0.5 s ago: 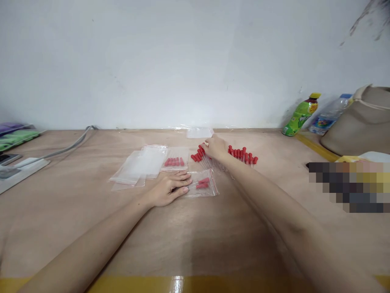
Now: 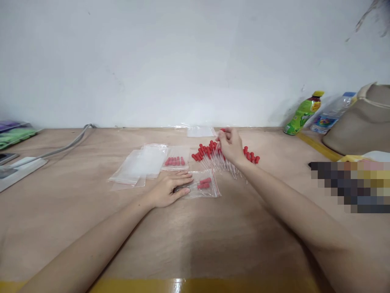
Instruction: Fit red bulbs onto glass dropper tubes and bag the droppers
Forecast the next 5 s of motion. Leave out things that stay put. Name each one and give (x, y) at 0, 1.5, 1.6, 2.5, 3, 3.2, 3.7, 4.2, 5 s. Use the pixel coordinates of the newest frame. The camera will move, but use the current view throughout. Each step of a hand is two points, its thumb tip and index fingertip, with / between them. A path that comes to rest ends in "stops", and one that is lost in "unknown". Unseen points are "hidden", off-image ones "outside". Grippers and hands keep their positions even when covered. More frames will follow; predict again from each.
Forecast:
glass dropper with red bulb: (216, 147) (198, 180) (197, 182) (196, 185) (196, 185) (196, 185) (196, 185) (196, 185) hidden
glass dropper with red bulb: hidden hidden hidden (216, 151) (230, 151) (232, 164) (209, 180) (200, 182) (199, 183)
right hand: (219, 133)/(220, 132) (210, 176)/(210, 176) (208, 178)/(207, 179) (210, 141)/(212, 142) (232, 137)/(235, 132) (240, 155)/(243, 153) (221, 179)/(220, 178) (220, 178)/(216, 174) (217, 139)/(218, 138)

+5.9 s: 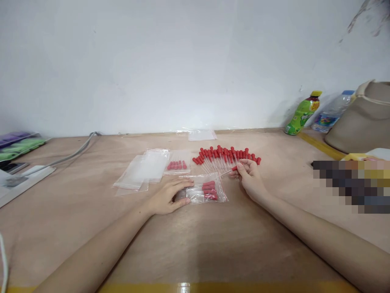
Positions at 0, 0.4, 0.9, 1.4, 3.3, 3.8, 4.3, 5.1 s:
clear zip bag: (205, 189) (204, 190) (207, 194) (208, 195) (180, 162) stops
clear zip bag: hidden hidden hidden hidden (140, 169) (200, 177) (213, 199) (214, 199)
glass dropper with red bulb: (229, 172) (215, 180) (208, 186) (205, 187) hidden hidden hidden hidden
glass dropper with red bulb: hidden hidden hidden hidden hidden hidden (242, 163) (242, 179)
left hand: (189, 201)/(196, 185) (189, 202)/(197, 185) (191, 207)/(199, 187) (191, 207)/(200, 188) (151, 164)/(151, 167) (188, 185)/(188, 187) (202, 219)/(212, 204) (202, 218)/(210, 205)
right hand: (238, 163)/(241, 163) (223, 178)/(227, 177) (220, 185)/(220, 183) (220, 185)/(216, 188) (216, 186)/(217, 187) (225, 176)/(222, 176) (236, 157)/(240, 151) (239, 172)/(255, 154)

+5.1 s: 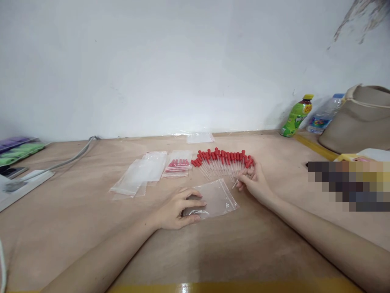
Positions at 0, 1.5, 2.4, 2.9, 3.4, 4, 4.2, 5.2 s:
clear zip bag: (211, 200) (206, 191) (205, 189) (207, 190) (205, 189) (203, 189) (203, 190) (207, 189)
glass dropper with red bulb: (239, 180) (214, 194) (213, 194) (213, 194) (211, 192) (209, 194) (208, 196) (207, 199)
left hand: (200, 219)/(208, 206) (194, 206)/(204, 195) (195, 206)/(203, 193) (195, 206)/(202, 192) (195, 206)/(203, 193) (195, 206)/(203, 193) (195, 206)/(203, 193) (194, 203)/(200, 188)
right hand: (236, 173)/(251, 155) (225, 188)/(228, 187) (224, 186)/(228, 188) (224, 186)/(226, 183) (227, 183)/(226, 181) (222, 194)/(221, 189) (222, 191)/(219, 193) (227, 187)/(231, 189)

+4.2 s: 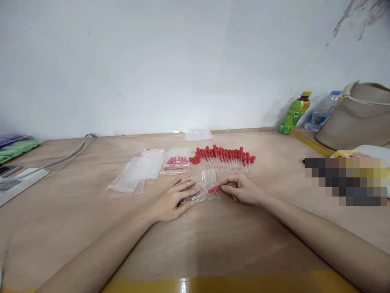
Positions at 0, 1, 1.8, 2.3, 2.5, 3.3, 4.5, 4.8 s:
glass dropper with red bulb: hidden hidden (217, 155) (234, 155) (234, 171) (207, 190) (204, 190) (204, 190)
glass dropper with red bulb: hidden hidden hidden hidden hidden hidden (225, 151) (233, 168)
right hand: (220, 188)/(217, 190) (224, 184)/(228, 186) (212, 146)/(214, 147) (237, 140)/(239, 140) (241, 153)/(245, 155) (220, 189)/(220, 189) (229, 135)/(230, 137) (239, 154)/(243, 159)

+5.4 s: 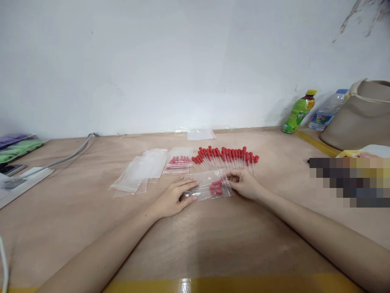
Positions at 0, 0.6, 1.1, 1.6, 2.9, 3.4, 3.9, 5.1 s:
glass dropper with red bulb: hidden (250, 158) (242, 154) (223, 175) (208, 187) (208, 187) (208, 187) hidden
glass dropper with red bulb: hidden hidden hidden hidden (251, 163) (250, 166) (237, 165) (215, 182)
right hand: (223, 183)/(221, 181) (245, 148)/(249, 146) (243, 141)/(245, 141) (234, 167)/(237, 167) (250, 157)/(253, 154) (251, 162)/(254, 149) (237, 162)/(240, 149) (224, 182)/(225, 175)

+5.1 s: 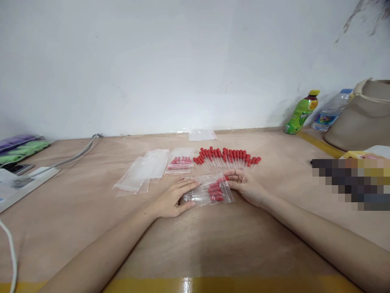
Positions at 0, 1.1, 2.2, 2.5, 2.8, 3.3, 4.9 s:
clear zip bag: (208, 190) (208, 192) (216, 157) (187, 155) (183, 159) stops
clear zip bag: hidden hidden hidden (134, 174) (134, 173) (135, 173) (186, 202)
glass dropper with red bulb: (216, 182) (205, 185) hidden hidden hidden hidden hidden
left hand: (195, 204)/(201, 184) (196, 208)/(204, 187) (195, 204)/(203, 189) (185, 186)/(187, 187) (156, 169)/(153, 162) (145, 167)/(144, 171) (188, 197)/(201, 200)
right hand: (225, 183)/(226, 175) (219, 182)/(218, 187) (229, 152)/(227, 151) (193, 153)/(196, 152) (192, 168)/(193, 167) (243, 159)/(241, 159) (254, 150)/(258, 154)

